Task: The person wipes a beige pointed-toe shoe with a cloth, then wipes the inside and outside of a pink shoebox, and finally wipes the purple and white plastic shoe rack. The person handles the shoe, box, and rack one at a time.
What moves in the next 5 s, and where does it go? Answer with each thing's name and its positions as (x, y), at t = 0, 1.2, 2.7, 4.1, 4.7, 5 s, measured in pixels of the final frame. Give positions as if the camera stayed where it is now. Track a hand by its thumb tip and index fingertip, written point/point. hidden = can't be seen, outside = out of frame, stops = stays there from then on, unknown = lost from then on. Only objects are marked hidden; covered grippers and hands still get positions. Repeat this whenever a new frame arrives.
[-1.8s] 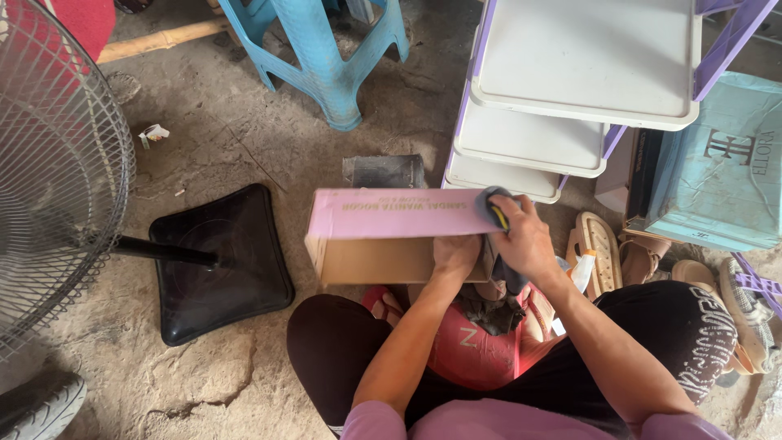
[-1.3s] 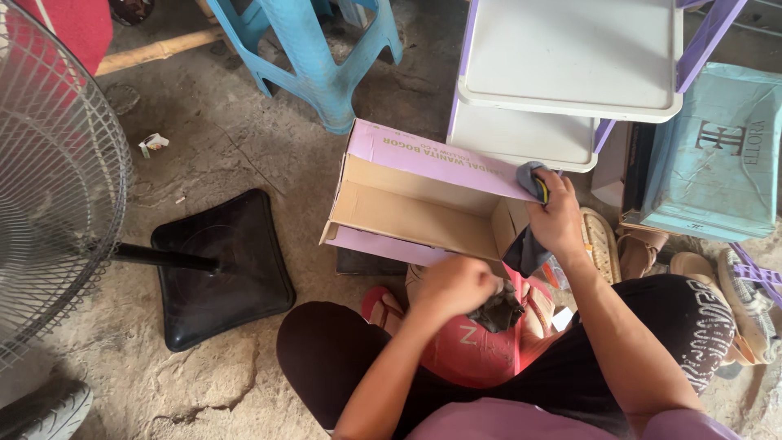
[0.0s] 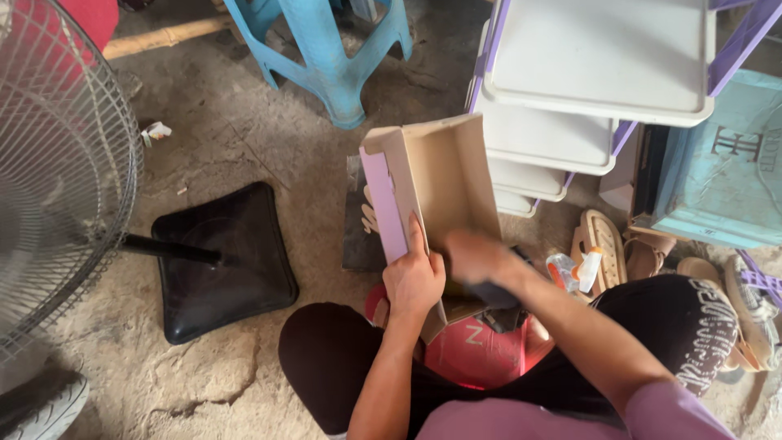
pink shoebox: (430, 214) (434, 209) (420, 241) (444, 231) (429, 233) (410, 225)
dark cloth with yellow patch: (496, 288) (473, 284) (507, 282) (504, 266) (483, 250) (496, 270)
left hand: (430, 253)/(408, 213) (425, 250)/(406, 211) (384, 246)/(370, 222) (415, 233)/(368, 226) (422, 229)/(382, 225) (409, 232)/(360, 216)
right hand: (446, 263)/(448, 258) (453, 238)/(454, 232) (484, 314)/(470, 284) (481, 213)/(460, 214) (462, 248)/(483, 237) (477, 237)/(481, 230)

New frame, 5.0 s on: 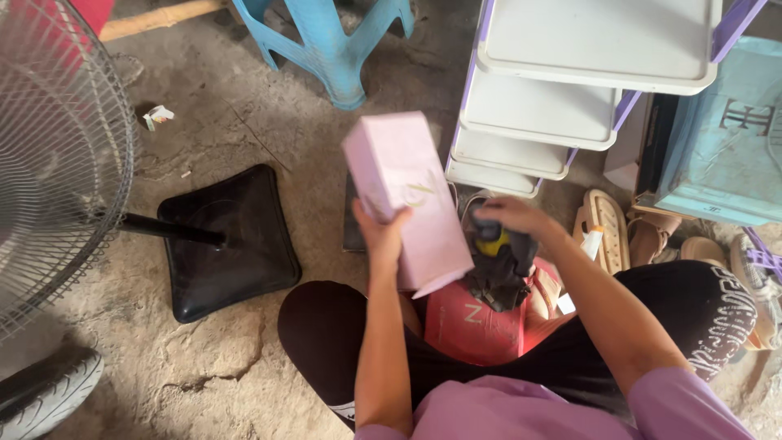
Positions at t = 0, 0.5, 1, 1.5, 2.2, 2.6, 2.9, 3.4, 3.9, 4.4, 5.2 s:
pink shoebox: (409, 202) (430, 176) (395, 179) (441, 182) (453, 201) (446, 190) (415, 177) (415, 180) (422, 187) (443, 197) (439, 220)
dark cloth with yellow patch: (496, 244) (499, 243) (504, 241) (515, 235) stops
crumpled grey cloth: (499, 291) (499, 291) (485, 275) (451, 209) (491, 169) (436, 188) (422, 222) (445, 202) (454, 192) (436, 179) (394, 179)
left hand: (408, 209)/(359, 194) (399, 191)/(379, 164) (396, 198)/(351, 172) (435, 208)/(397, 175) (438, 206)/(405, 181) (434, 205)/(402, 180) (415, 197)/(377, 180) (413, 197)/(378, 174) (417, 202)/(385, 175) (433, 210)/(402, 177) (427, 239)/(399, 205)
right hand: (478, 214)/(483, 207) (499, 244)/(502, 230) (495, 267)/(504, 263) (476, 246)/(474, 216) (551, 171)/(556, 132) (451, 226)/(471, 166) (435, 254)/(427, 219) (459, 234)/(451, 205) (465, 216)/(463, 187) (458, 203)/(451, 169) (424, 206)/(416, 178)

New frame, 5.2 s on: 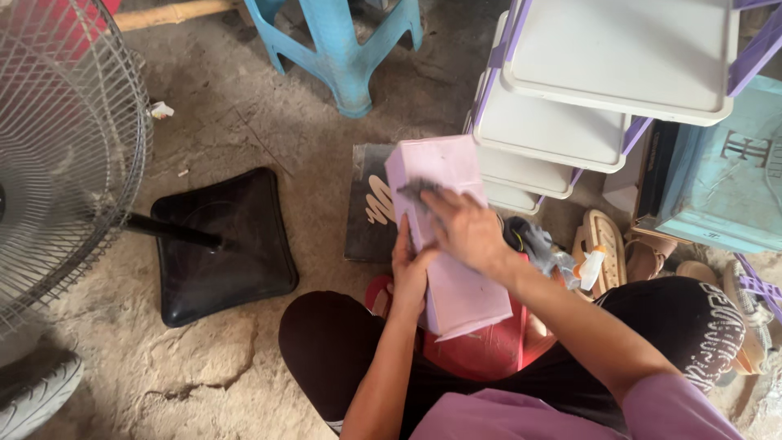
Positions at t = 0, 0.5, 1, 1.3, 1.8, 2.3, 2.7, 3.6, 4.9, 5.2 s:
pink shoebox: (448, 236) (452, 242) (454, 240) (461, 239) (456, 230) (460, 232) (434, 211) (409, 202) (461, 231) (453, 235)
crumpled grey cloth: (422, 192) (430, 199) (429, 171) (436, 154) (455, 161) (494, 131) (440, 252) (442, 267) (465, 166) (447, 215)
left hand: (436, 253)/(408, 219) (443, 255)/(415, 219) (443, 254)/(415, 216) (448, 258)/(419, 214) (439, 268)/(411, 212) (447, 273)/(418, 216) (421, 247)/(392, 209) (400, 228)/(367, 210) (446, 252)/(417, 214) (446, 252)/(418, 215)
right hand: (436, 221)/(429, 194) (440, 228)/(436, 200) (437, 205)/(430, 173) (447, 190)/(442, 159) (485, 198)/(469, 167) (506, 173)/(501, 136) (462, 289)/(441, 257) (469, 301)/(453, 269) (479, 195)/(474, 169) (462, 241)/(455, 212)

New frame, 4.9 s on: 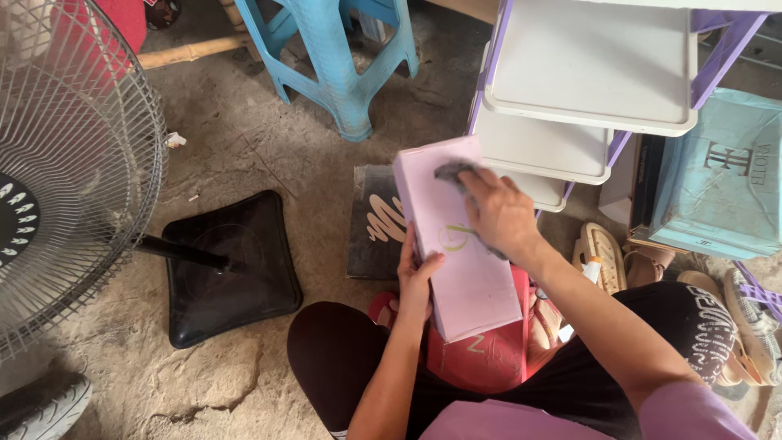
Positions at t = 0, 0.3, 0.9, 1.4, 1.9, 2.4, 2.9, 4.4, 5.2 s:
pink shoebox: (456, 238) (449, 242) (451, 245) (426, 229) (433, 231) (450, 242) (433, 216) (452, 235) (458, 240)
crumpled grey cloth: (457, 175) (442, 222) (427, 183) (444, 190) (485, 245) (476, 181) (523, 285) (493, 250) (458, 197)
left hand: (442, 258)/(414, 223) (442, 259)/(415, 224) (447, 264)/(415, 226) (417, 254)/(385, 222) (399, 245)/(424, 233) (404, 254)/(429, 239) (383, 241)/(398, 220) (416, 283)/(449, 268) (423, 284)/(447, 268)
right hand: (471, 202)/(465, 177) (456, 247)/(448, 219) (444, 213)/(434, 184) (456, 219)/(451, 192) (484, 254)/(480, 227) (478, 205)/(477, 175) (490, 269)/(485, 237) (501, 290)/(489, 259) (463, 240)/(451, 206)

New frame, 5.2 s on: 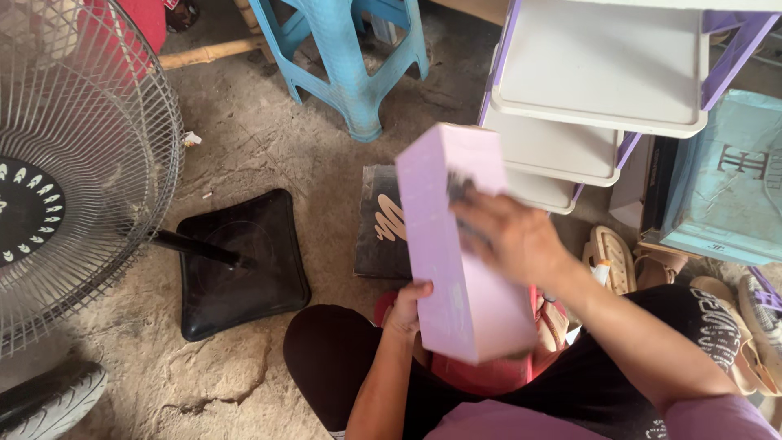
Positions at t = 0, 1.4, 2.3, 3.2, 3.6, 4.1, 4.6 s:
pink shoebox: (464, 242) (447, 225) (404, 206) (416, 209) (453, 231) (414, 209) (439, 223)
crumpled grey cloth: (464, 199) (451, 254) (436, 247) (440, 221) (473, 164) (450, 243) (447, 225)
left hand: (429, 285)/(454, 270) (435, 268)/(418, 223) (406, 260)/(392, 227) (382, 252)/(408, 235) (398, 264)/(428, 248) (409, 257)/(394, 229) (439, 264)/(406, 229)
right hand: (469, 242)/(458, 208) (466, 288)/(449, 264) (467, 272)/(449, 253) (449, 254)/(441, 225) (490, 189)/(483, 163) (478, 272)/(463, 248) (467, 249)/(452, 223)

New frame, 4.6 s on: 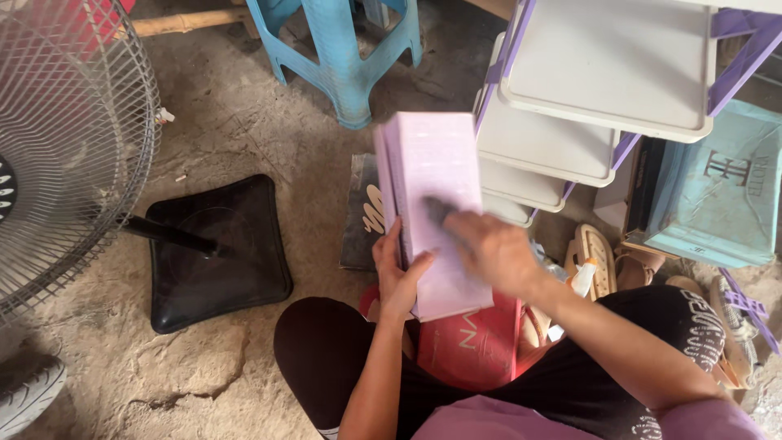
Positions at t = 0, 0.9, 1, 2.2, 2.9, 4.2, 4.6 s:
pink shoebox: (434, 214) (476, 262) (474, 258) (448, 232) (413, 248) (385, 228) (385, 228)
crumpled grey cloth: (444, 216) (466, 225) (453, 248) (484, 224) (492, 254) (506, 310) (497, 306)
purple and white plastic shoe rack: (590, 104) (590, 104) (590, 104) (590, 104) (590, 104) (595, 77) (488, 71)
left hand: (432, 256)/(399, 220) (468, 286)/(412, 215) (468, 280)/(410, 213) (456, 285)/(390, 228) (372, 269)/(362, 232) (477, 147)/(479, 150) (413, 152)/(424, 143)
right hand: (464, 243)/(449, 215) (476, 230)/(464, 195) (463, 254)/(451, 222) (511, 230)/(496, 208) (491, 277)/(486, 254) (470, 294)/(471, 274) (554, 188)/(565, 172)

